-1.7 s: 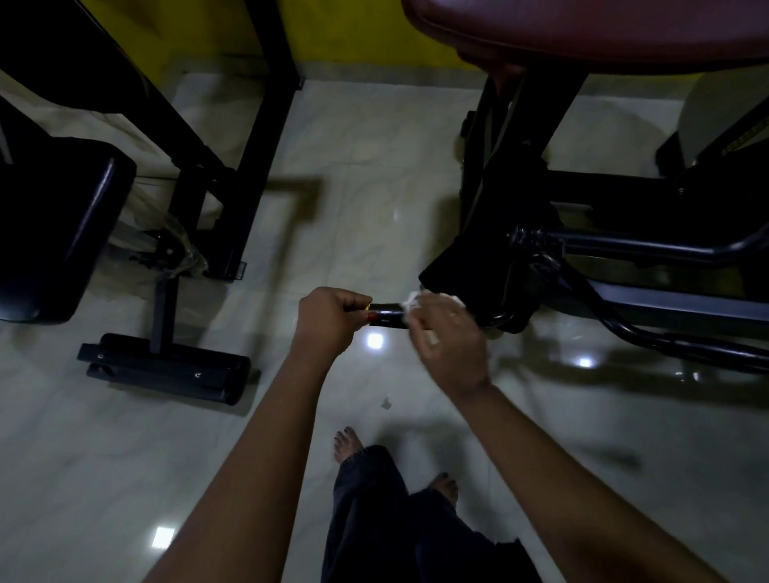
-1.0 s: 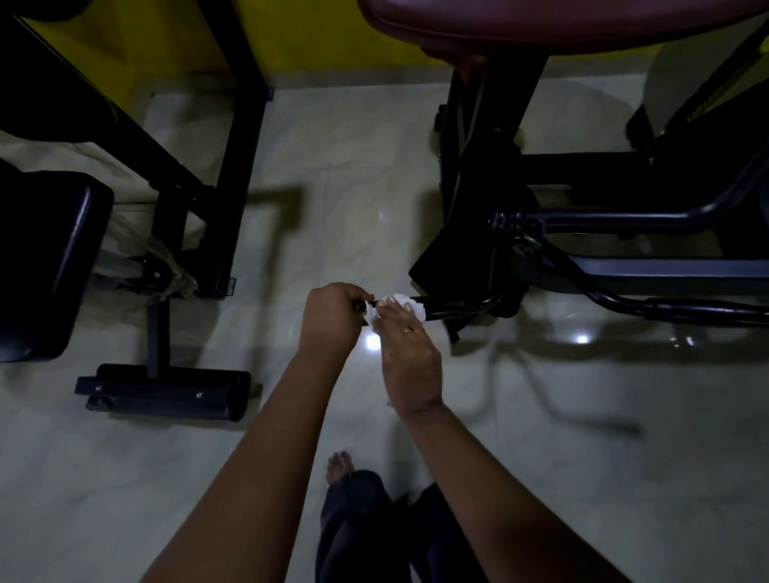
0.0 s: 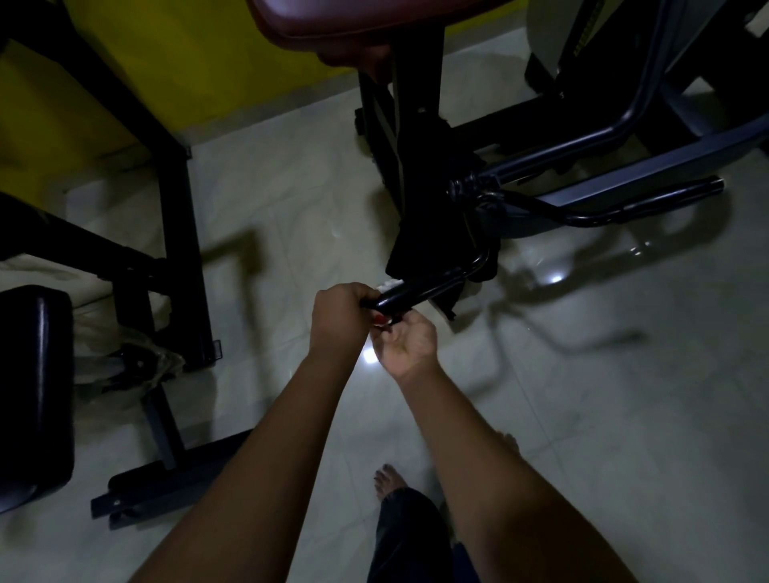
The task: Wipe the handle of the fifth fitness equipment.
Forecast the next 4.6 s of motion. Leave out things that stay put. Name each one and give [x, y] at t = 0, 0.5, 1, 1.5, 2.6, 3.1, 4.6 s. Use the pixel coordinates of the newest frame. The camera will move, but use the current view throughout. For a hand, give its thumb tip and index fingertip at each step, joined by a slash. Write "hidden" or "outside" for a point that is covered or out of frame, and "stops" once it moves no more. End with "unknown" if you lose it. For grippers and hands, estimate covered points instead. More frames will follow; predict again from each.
crumpled white wipe: [389, 288] [470, 278] [466, 245] [476, 229] [453, 223] [470, 243] [470, 275]
black curved handlebar with yellow end caps: [487, 202] [489, 199] [490, 194] [497, 193] [497, 187] [493, 186] [491, 191]
left hand: [379, 317]/[382, 298] [403, 301]/[400, 276] [408, 304]/[428, 262] [438, 283]/[440, 261] [445, 270]/[446, 263] [435, 276]/[414, 241] [439, 273]/[432, 252]
right hand: [396, 300]/[389, 284] [468, 276]/[472, 270] [471, 247]/[463, 244] [487, 243]/[481, 233] [465, 216]/[458, 221] [483, 244]/[463, 242] [466, 277]/[471, 273]

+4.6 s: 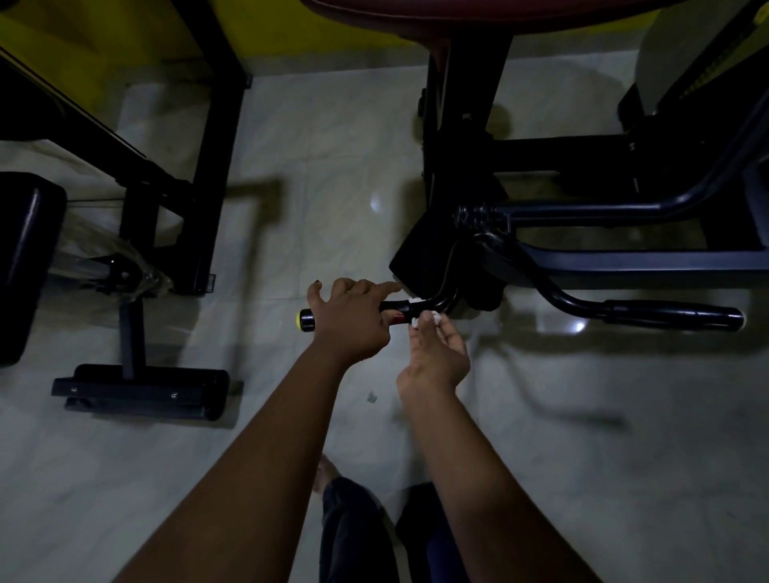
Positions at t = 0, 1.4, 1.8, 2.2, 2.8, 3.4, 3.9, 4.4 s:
crumpled white wipe: [425, 317] [479, 236] [494, 244] [498, 259] [507, 240] [514, 244] [510, 269] [521, 258]
left hand: [391, 304]/[396, 279] [457, 282]/[430, 298] [460, 282]/[440, 275] [458, 274]/[437, 279] [459, 270]/[437, 277] [460, 269]/[439, 269] stops
right hand: [420, 318]/[428, 315] [499, 235]/[489, 236] [513, 241]/[504, 240] [509, 250]/[498, 247] [512, 261]/[499, 244] [522, 250]/[507, 242] [532, 265]/[520, 272] [530, 292]/[523, 258]

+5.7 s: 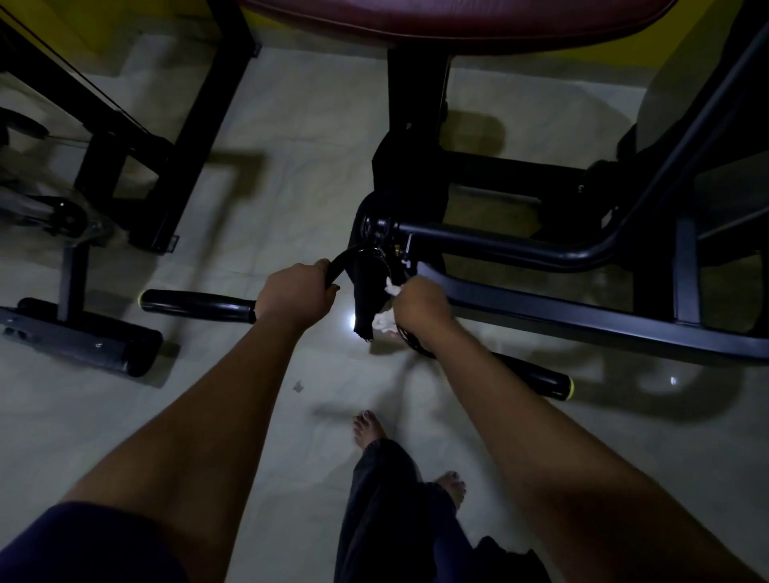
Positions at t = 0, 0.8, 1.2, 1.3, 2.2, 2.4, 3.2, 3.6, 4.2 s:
crumpled white wipe: [388, 313] [413, 316] [442, 330] [412, 344] [479, 353] [495, 355] [474, 341] [509, 359] [562, 383]
black curved handlebar with yellow end caps: [369, 249] [372, 250] [375, 251] [373, 253] [377, 254] [377, 252] [375, 256] [378, 258] [379, 261]
left hand: [333, 280]/[322, 269] [333, 280]/[322, 270] [369, 297]/[367, 258] [398, 306]/[412, 278] [431, 351]/[433, 329] [431, 353]/[438, 338] [426, 353]/[429, 331] [426, 348]/[433, 327] [435, 349]/[470, 326]
right hand: [395, 288]/[388, 296] [415, 348]/[406, 326] [431, 351]/[417, 326] [428, 342]/[419, 321] [466, 368]/[448, 333] [525, 384]/[505, 352] [486, 355]/[487, 354] [516, 378]/[518, 362] [544, 392]/[568, 372]

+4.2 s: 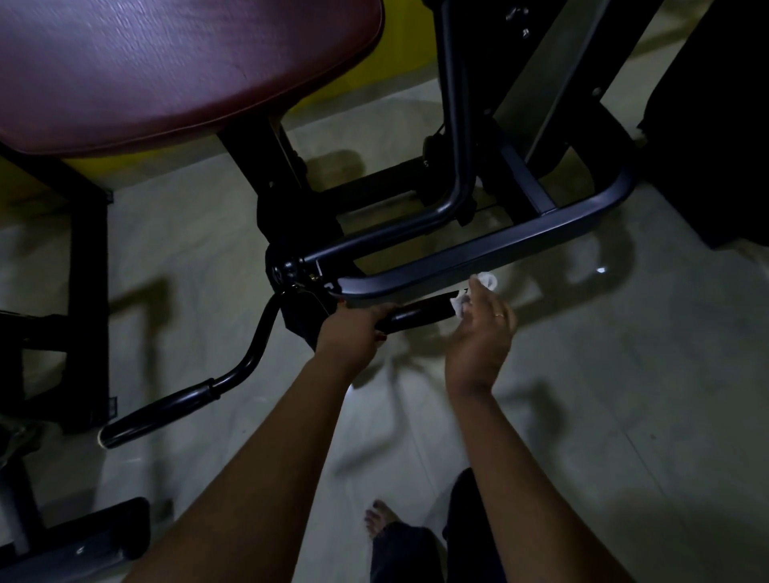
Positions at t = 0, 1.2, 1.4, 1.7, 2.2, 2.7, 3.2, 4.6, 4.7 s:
crumpled white wipe: [475, 292] [471, 280] [476, 295] [407, 320] [389, 332] [472, 316] [474, 302] [402, 310] [445, 297]
left hand: [379, 329]/[394, 297] [382, 334]/[395, 306] [382, 333]/[394, 305] [381, 331]/[394, 307] [376, 335]/[385, 273] [376, 335]/[385, 281] [375, 335]/[384, 286] [375, 345]/[361, 280] [376, 347]/[362, 282]
right hand: [467, 307]/[474, 282] [482, 281]/[473, 284] [468, 301]/[464, 294] [399, 324]/[409, 307] [381, 338]/[389, 313] [463, 313]/[463, 312] [473, 307]/[475, 300] [431, 321]/[407, 306] [461, 306]/[445, 293]

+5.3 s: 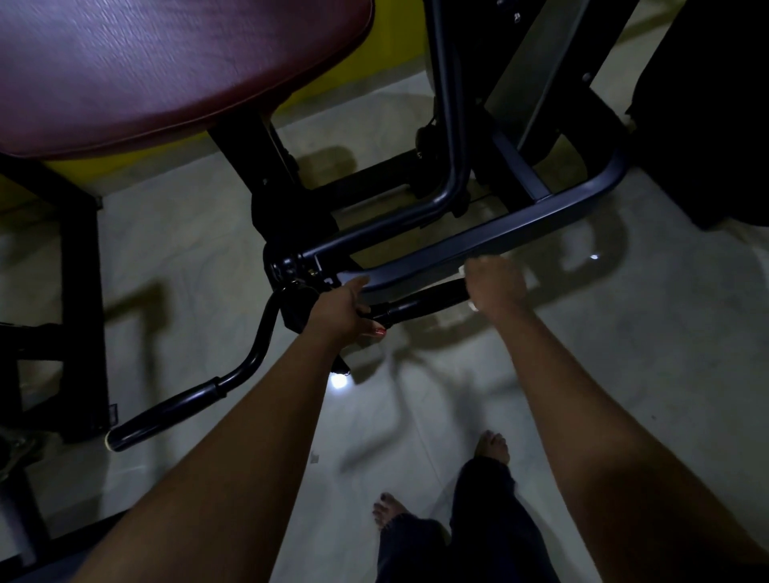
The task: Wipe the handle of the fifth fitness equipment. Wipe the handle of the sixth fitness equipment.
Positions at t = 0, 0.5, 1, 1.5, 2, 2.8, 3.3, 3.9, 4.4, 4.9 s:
crumpled white wipe: [469, 288] [485, 278] [441, 312] [625, 273] outside hidden hidden outside outside outside
left hand: [378, 336]/[364, 278] [375, 336]/[365, 279] [426, 314]/[420, 295] [627, 258]/[638, 262] outside unknown
right hand: [473, 265]/[476, 272] [488, 288]/[492, 278] [439, 312]/[431, 307] [638, 260]/[630, 250] outside unknown

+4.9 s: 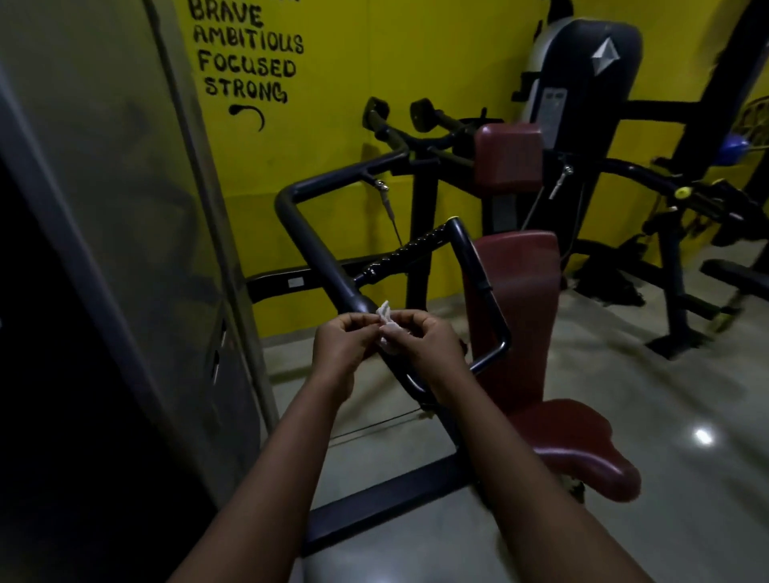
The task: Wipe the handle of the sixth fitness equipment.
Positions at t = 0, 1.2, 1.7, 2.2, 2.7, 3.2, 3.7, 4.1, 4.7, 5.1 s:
crumpled white wipe: [387, 325] [387, 351] [372, 369] [390, 342] [384, 345] [391, 344] [452, 358] [446, 377] [460, 360] [480, 375]
left hand: [378, 330]/[379, 323] [352, 308]/[353, 301] [352, 307]/[353, 301] [347, 312]/[355, 302] [346, 312]/[355, 303] [346, 314]/[356, 302] [405, 345]/[410, 320] [416, 349]/[415, 332] [423, 355]/[419, 342] [419, 354]/[418, 344]
right hand: [383, 331]/[384, 319] [393, 376]/[392, 362] [382, 345]/[373, 355] [387, 357]/[386, 343] [382, 352]/[389, 345] [405, 379]/[395, 359] [478, 376]/[455, 352] [463, 381]/[441, 365] [479, 380]/[466, 357] [480, 379]/[487, 360]

